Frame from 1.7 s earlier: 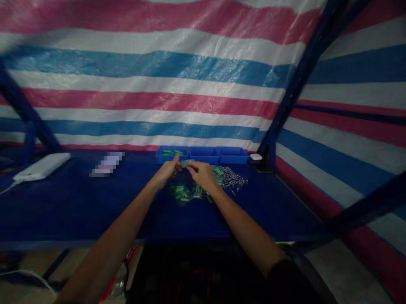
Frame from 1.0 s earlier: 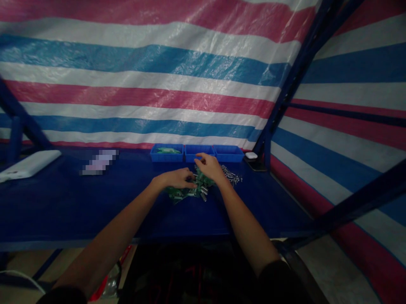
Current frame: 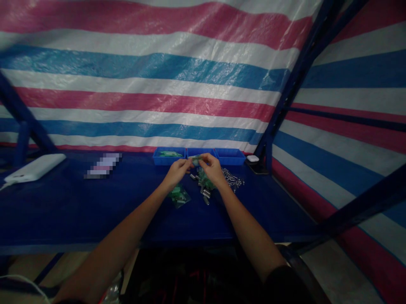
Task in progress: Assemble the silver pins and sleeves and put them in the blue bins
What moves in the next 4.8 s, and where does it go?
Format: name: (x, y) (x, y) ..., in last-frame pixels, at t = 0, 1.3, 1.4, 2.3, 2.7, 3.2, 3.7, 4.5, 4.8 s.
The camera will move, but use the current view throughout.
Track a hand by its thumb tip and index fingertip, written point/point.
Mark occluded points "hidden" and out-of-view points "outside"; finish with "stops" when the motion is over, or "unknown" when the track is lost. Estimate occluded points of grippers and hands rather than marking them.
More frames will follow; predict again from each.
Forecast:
small green plastic packet: (195, 160) (189, 161) (190, 163) (205, 130) (180, 152) hidden hidden hidden hidden
small green plastic packet: hidden hidden hidden hidden hidden (209, 177) (201, 173) (184, 168) (185, 168)
small green plastic packet: (181, 198) (181, 198) (181, 198) (180, 199) (179, 195) (183, 188) (198, 193) stops
left hand: (192, 159)/(193, 167) (185, 156)/(190, 167) (187, 160)/(189, 167) (188, 197)/(196, 186) (182, 196)/(186, 191) (187, 198)/(192, 186) (195, 186)/(197, 179) (183, 159)/(181, 164) (181, 158)/(180, 165)
right hand: (199, 160)/(198, 158) (200, 163)/(192, 161) (198, 165)/(189, 163) (211, 132)/(205, 127) (182, 153)/(182, 148) (218, 149)/(216, 151) (199, 182)/(202, 167) (188, 167)/(188, 169) (190, 165)/(188, 167)

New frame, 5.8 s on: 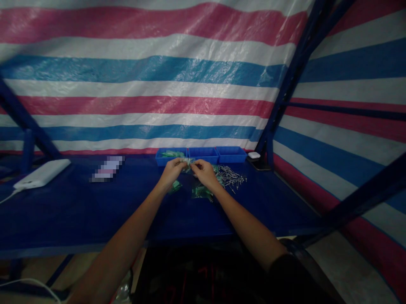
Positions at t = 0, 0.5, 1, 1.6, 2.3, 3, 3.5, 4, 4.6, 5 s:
small green plastic packet: (188, 164) (190, 168) (191, 169) (179, 156) hidden hidden hidden hidden hidden hidden
small green plastic packet: hidden hidden hidden hidden (210, 171) (201, 165) (205, 156) (197, 159) (198, 159) (180, 146)
left hand: (188, 163)/(189, 164) (191, 164)/(190, 167) (191, 164)/(191, 166) (176, 156)/(175, 157) (203, 170)/(199, 171) (197, 162)/(197, 163) (201, 159)/(200, 167) (195, 157)/(194, 157) (196, 153)/(201, 163) (177, 144)/(177, 143)
right hand: (191, 164)/(192, 169) (193, 162)/(195, 170) (194, 163)/(194, 168) (194, 169)/(189, 167) (216, 161)/(215, 165) (204, 161)/(204, 165) (205, 160)/(204, 159) (206, 160)/(201, 160) (206, 161)/(200, 159) (208, 161)/(206, 152)

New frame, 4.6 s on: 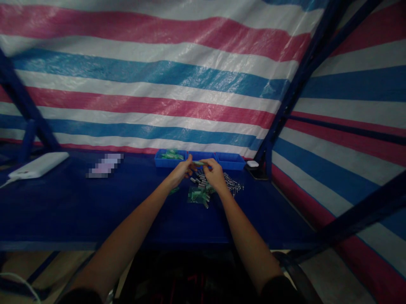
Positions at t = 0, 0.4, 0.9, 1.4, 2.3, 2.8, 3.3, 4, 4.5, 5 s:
small green plastic packet: (197, 163) (180, 149) (176, 156) hidden hidden hidden hidden hidden hidden hidden
small green plastic packet: hidden (212, 187) (212, 187) (212, 187) (212, 187) (191, 160) (194, 163) (175, 155) (170, 152) (172, 154)
left hand: (195, 157)/(200, 168) (178, 147)/(178, 145) (176, 165)/(173, 154) (178, 165)/(179, 157) (188, 163)/(190, 156) (190, 164)/(192, 164) (188, 161)/(191, 165) (173, 151)/(162, 145) (167, 148)/(170, 146) (164, 157)/(165, 155)
right hand: (204, 166)/(199, 164) (207, 166)/(206, 157) (222, 164)/(221, 163) (215, 170)/(213, 170) (206, 169)/(204, 169) (196, 168)/(193, 166) (199, 167)/(195, 165) (203, 168)/(201, 166) (203, 169)/(200, 170) (204, 170)/(204, 171)

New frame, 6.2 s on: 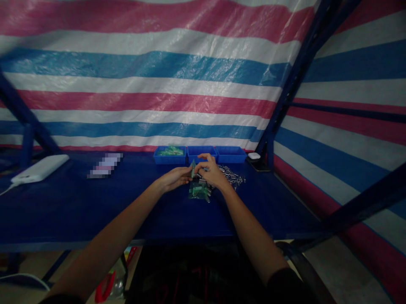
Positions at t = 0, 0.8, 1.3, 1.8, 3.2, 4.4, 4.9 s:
small green plastic packet: (193, 170) (199, 161) (191, 166) (179, 158) (178, 151) hidden hidden
small green plastic packet: (199, 192) (199, 192) (199, 192) (199, 192) (199, 192) (191, 166) (192, 162)
left hand: (194, 168)/(194, 172) (195, 169)/(195, 168) (192, 166)/(190, 165) (177, 160)/(178, 154) (176, 149)/(174, 149) (191, 169)/(192, 171) (187, 165)/(189, 164)
right hand: (198, 169)/(194, 174) (204, 161)/(200, 160) (192, 163)/(190, 168) (186, 169)/(187, 178) (198, 165)/(198, 166) (196, 167)/(195, 167) (197, 158)/(192, 167)

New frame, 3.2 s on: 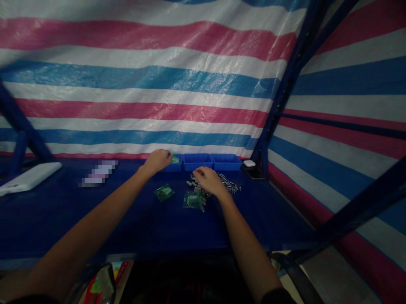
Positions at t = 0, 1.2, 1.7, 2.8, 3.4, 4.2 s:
small green plastic packet: (193, 200) (187, 174) (188, 171) (174, 157) hidden hidden
small green plastic packet: (164, 193) (164, 193) (164, 193) (164, 193) (164, 193) (174, 179)
left hand: (172, 156)/(170, 157) (186, 177)/(187, 179) (182, 173)/(185, 172) (173, 151)/(170, 148) (187, 156)/(181, 157) (172, 168)/(174, 174)
right hand: (193, 173)/(193, 174) (191, 175)/(191, 175) (192, 166)/(188, 175) (193, 173)/(190, 172) (182, 181)/(181, 182) (179, 182)/(176, 172)

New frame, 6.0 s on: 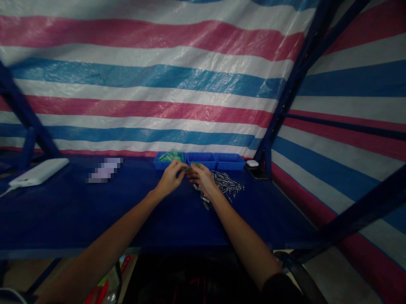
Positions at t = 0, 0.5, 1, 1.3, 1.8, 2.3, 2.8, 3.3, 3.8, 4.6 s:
small green plastic packet: (187, 168) (193, 166) (195, 167) (192, 162) (175, 168) (173, 156) (176, 155) hidden hidden hidden
right hand: (191, 166)/(191, 166) (192, 164)/(194, 168) (191, 168)/(193, 168) (195, 164)/(195, 162) (189, 176)/(182, 170) (183, 177)/(183, 172) (186, 176)/(185, 171) (192, 173)/(190, 170) (226, 172)/(224, 170) (212, 177)/(209, 168)

